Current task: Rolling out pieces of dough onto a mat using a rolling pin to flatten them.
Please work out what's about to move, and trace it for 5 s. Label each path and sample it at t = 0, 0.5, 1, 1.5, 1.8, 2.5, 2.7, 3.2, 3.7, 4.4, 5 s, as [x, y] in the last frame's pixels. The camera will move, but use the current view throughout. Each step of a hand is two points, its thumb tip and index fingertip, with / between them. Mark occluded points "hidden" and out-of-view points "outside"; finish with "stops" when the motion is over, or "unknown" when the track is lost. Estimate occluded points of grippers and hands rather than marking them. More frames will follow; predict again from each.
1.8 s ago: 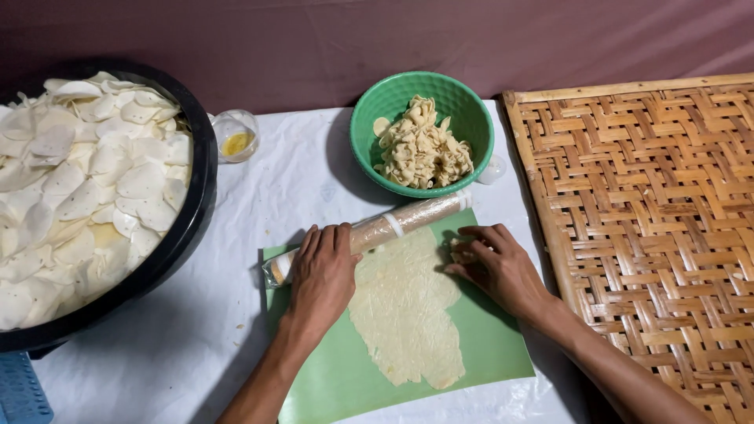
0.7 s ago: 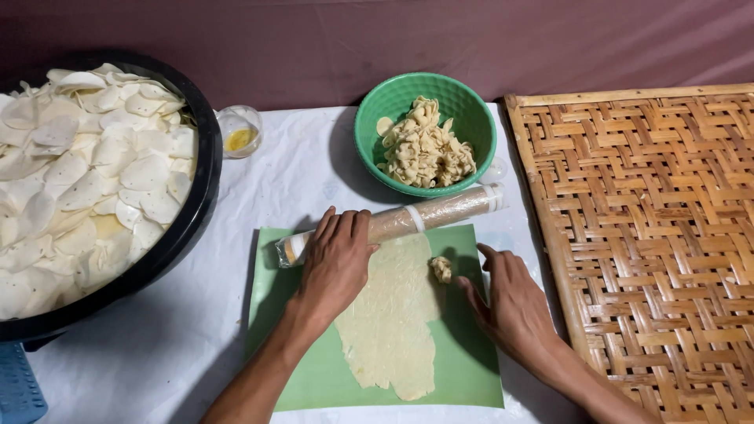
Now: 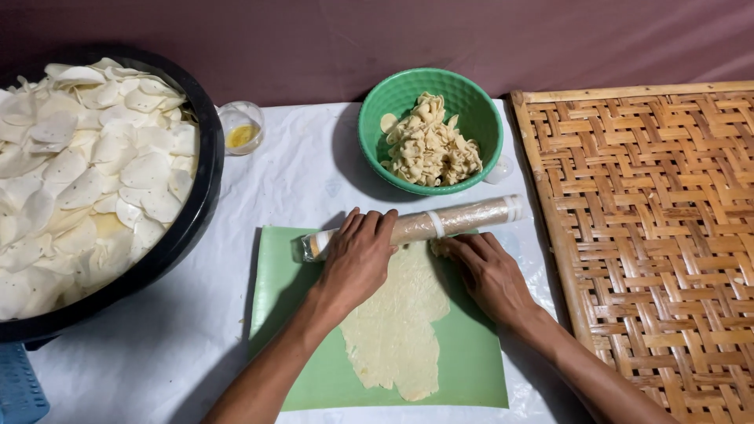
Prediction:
plastic-wrapped wooden rolling pin: [412, 227] [413, 234] [412, 246] [408, 228] [406, 234] [408, 243] [409, 234] [408, 257] [411, 256] [411, 261] [409, 223]
left hand: [389, 245]/[391, 215] [386, 249]/[403, 223] [391, 254]/[410, 232] [400, 210]/[387, 201] [392, 211]/[382, 194] [398, 253]/[387, 219] [396, 213]/[374, 200] [387, 244]/[378, 209] [396, 241]/[380, 203] [397, 257]/[380, 219] [390, 201]/[366, 176]
right hand: [449, 254]/[440, 243] [458, 267]/[449, 252] [469, 269]/[479, 247] [482, 236]/[465, 208] [472, 202]/[487, 219] [458, 258]/[471, 226] [457, 248]/[469, 218] [464, 245]/[474, 212] [463, 247]/[483, 208] [461, 263]/[482, 221] [467, 204]/[475, 202]

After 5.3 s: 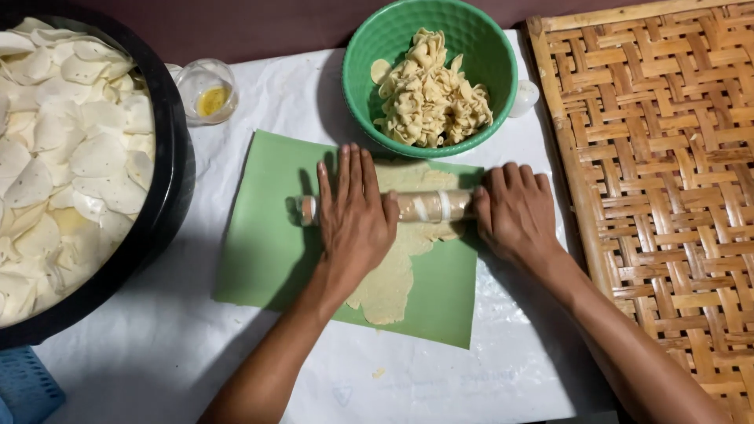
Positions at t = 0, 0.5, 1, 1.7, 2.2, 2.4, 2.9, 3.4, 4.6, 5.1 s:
plastic-wrapped wooden rolling pin: [411, 206] [412, 204] [413, 217] [411, 227] [418, 277] [418, 291] [399, 269] [413, 209] [406, 203] [405, 203]
green mat: [356, 238] [356, 238] [356, 238] [356, 238] [356, 238] [356, 238] [356, 238] [366, 259] [368, 248] [368, 248]
flattened dough sheet: [395, 236] [395, 236] [395, 236] [395, 236] [395, 236] [395, 236] [395, 236] [405, 253] [400, 232] [400, 232]
small dough lump: hidden hidden hidden hidden hidden hidden hidden hidden [489, 85] [475, 77]
left hand: [389, 190]/[365, 152] [387, 187]/[367, 152] [392, 216]/[370, 178] [388, 194]/[361, 157] [394, 297]/[371, 251] [393, 327]/[372, 279] [363, 309]/[350, 264] [375, 235]/[377, 191] [382, 182]/[360, 180] [383, 182]/[361, 178]
right hand: [477, 189]/[492, 185] [475, 189]/[487, 148] [473, 147]/[495, 129] [469, 187]/[491, 140] [473, 295]/[499, 243] [474, 324]/[498, 269] [553, 257]/[535, 249] [486, 305]/[496, 281] [492, 79]/[496, 75] [489, 87]/[488, 75]

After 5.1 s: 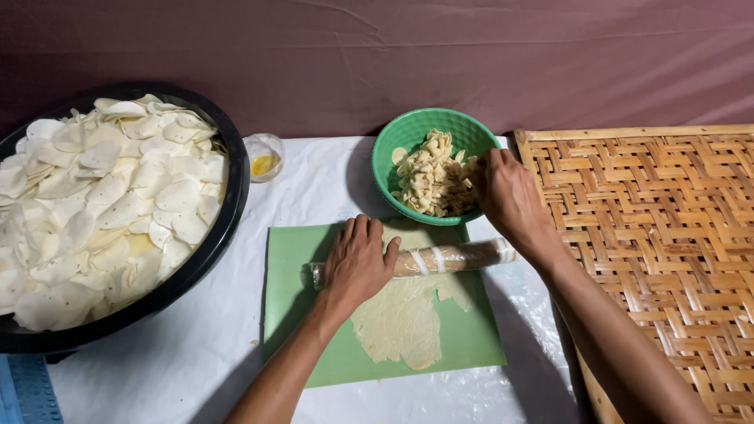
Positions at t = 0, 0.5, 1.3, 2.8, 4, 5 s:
plastic-wrapped wooden rolling pin: [413, 263] [415, 263] [415, 264] [417, 293] [425, 309] [441, 332]
small dough lump: [475, 168] [475, 181] [436, 289] [449, 326] [449, 326] hidden
left hand: [396, 242]/[377, 238] [396, 241]/[377, 238] [395, 243]/[378, 234] [389, 266]/[371, 223] [415, 332]/[403, 298] [435, 328]/[407, 284]
right hand: [486, 177]/[485, 167] [482, 192]/[481, 178] [454, 296]/[453, 296] [467, 256]/[486, 210] [483, 297]/[482, 266] [487, 319]/[501, 271]

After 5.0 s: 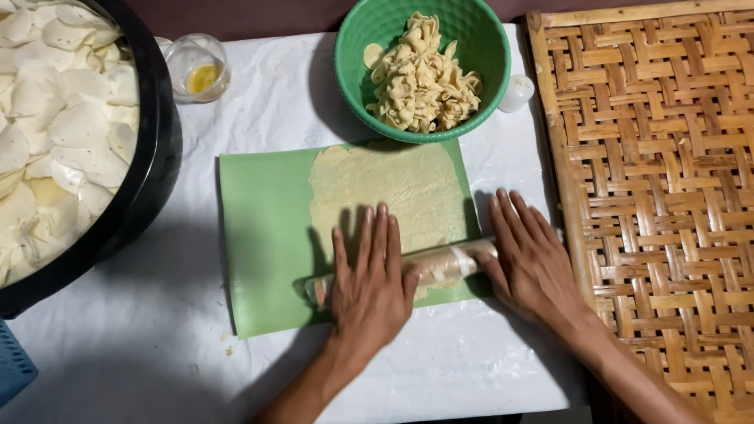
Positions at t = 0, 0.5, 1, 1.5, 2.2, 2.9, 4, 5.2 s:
plastic-wrapped wooden rolling pin: [426, 269] [428, 262] [427, 237] [447, 292] [366, 232] [392, 255] [333, 232] [249, 194]
green mat: [352, 232] [352, 232] [352, 232] [352, 232] [368, 234] [381, 270] [381, 270] [425, 254]
flattened dough sheet: [389, 217] [389, 217] [389, 217] [389, 217] [389, 217] [389, 217] [389, 217] [453, 257]
left hand: [420, 265]/[388, 218] [414, 257]/[384, 215] [413, 207]/[375, 169] [425, 328]/[406, 284] [315, 298]/[296, 252] [363, 310]/[381, 251] [318, 247]/[275, 214] [255, 224]/[231, 213]
right hand: [478, 253]/[497, 198] [481, 249]/[504, 196] [478, 203]/[499, 151] [516, 318]/[533, 264] [500, 283]/[499, 274] [462, 252]/[458, 213] [326, 184]/[316, 147] [558, 201]/[563, 199]

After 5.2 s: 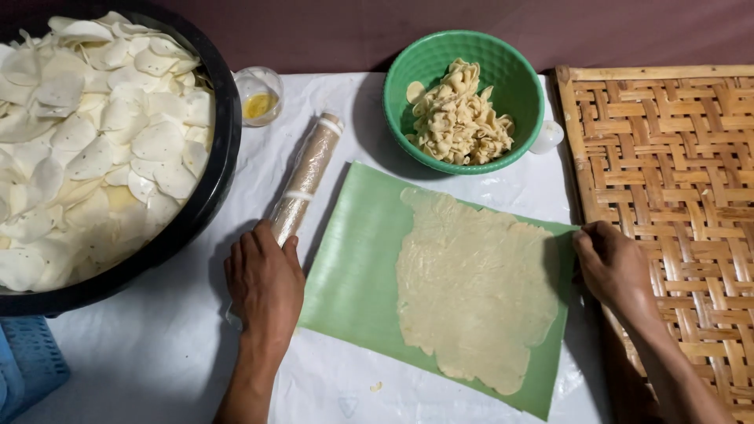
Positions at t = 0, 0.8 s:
green mat: [442, 283] [471, 257]
flattened dough sheet: [475, 286] [489, 261]
small white plastic cutter cup: [547, 137] [542, 196]
left hand: [292, 240]/[272, 229] [371, 306]/[359, 294]
right hand: [580, 239]/[584, 237] [531, 203]/[555, 173]

